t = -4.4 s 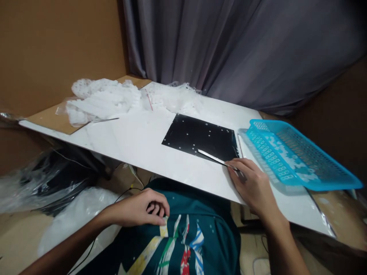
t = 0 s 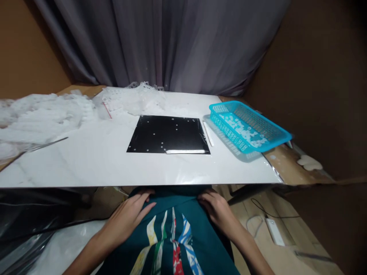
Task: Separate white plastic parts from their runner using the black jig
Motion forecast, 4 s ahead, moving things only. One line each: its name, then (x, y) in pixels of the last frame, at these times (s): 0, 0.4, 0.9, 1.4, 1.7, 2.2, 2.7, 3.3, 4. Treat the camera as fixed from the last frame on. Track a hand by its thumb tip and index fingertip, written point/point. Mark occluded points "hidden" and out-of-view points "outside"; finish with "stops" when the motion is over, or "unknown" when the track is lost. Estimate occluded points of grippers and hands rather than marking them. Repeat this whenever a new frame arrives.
left hand: (152, 204)/(154, 195) (157, 195)/(162, 182) (152, 193)/(159, 186) (133, 223)/(147, 217) (135, 215)/(147, 208) (138, 212)/(145, 209) (129, 215)/(132, 217) (147, 149)/(150, 135) (113, 177)/(114, 166)

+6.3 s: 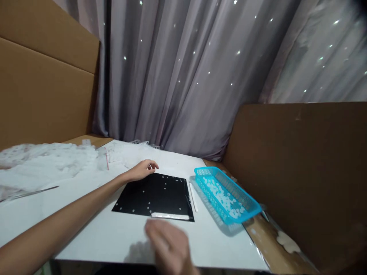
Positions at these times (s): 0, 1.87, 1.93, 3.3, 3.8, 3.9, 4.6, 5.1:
flat metal tool: (170, 216) (168, 188) (168, 189) hidden hidden hidden (201, 152) (198, 157)
bunch of white perforated plastic runners: (135, 154) (137, 152) (138, 152) (132, 120) (125, 122) (125, 121) (118, 144) (117, 146)
left hand: (158, 166)/(159, 166) (145, 156)/(145, 145) (150, 157)/(148, 143) (132, 103)/(133, 98) (125, 106)/(125, 99) (124, 106)/(125, 99) (127, 147)/(123, 145) (127, 144)/(119, 146)
right hand: (150, 227)/(142, 225) (175, 190)/(175, 197) (174, 190)/(174, 197) unknown

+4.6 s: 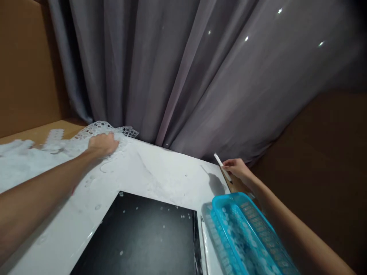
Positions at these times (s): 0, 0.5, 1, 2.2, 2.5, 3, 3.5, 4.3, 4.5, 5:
flat metal tool: (223, 168) (214, 168) (211, 173) (205, 165) (212, 166) (196, 166) (211, 171) stops
right hand: (223, 167)/(222, 168) (214, 168)/(214, 167) (212, 169)/(210, 169) (208, 166)/(207, 166) (214, 166)/(214, 166) (191, 165)/(192, 157) (171, 186)/(166, 171) (166, 164)/(166, 154) (164, 173)/(157, 165) (155, 172)/(149, 163)

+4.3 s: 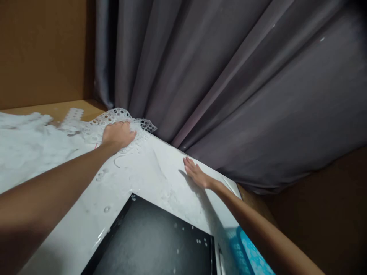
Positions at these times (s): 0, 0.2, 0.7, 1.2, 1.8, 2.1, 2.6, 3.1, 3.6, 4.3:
right hand: (184, 169)/(183, 157) (183, 181)/(174, 169) (173, 177)/(166, 164) (172, 169)/(167, 157) (164, 164)/(156, 155) (161, 139)/(156, 139) (164, 144)/(154, 146) (157, 171)/(148, 159) (157, 183)/(147, 164) (167, 201)/(153, 176)

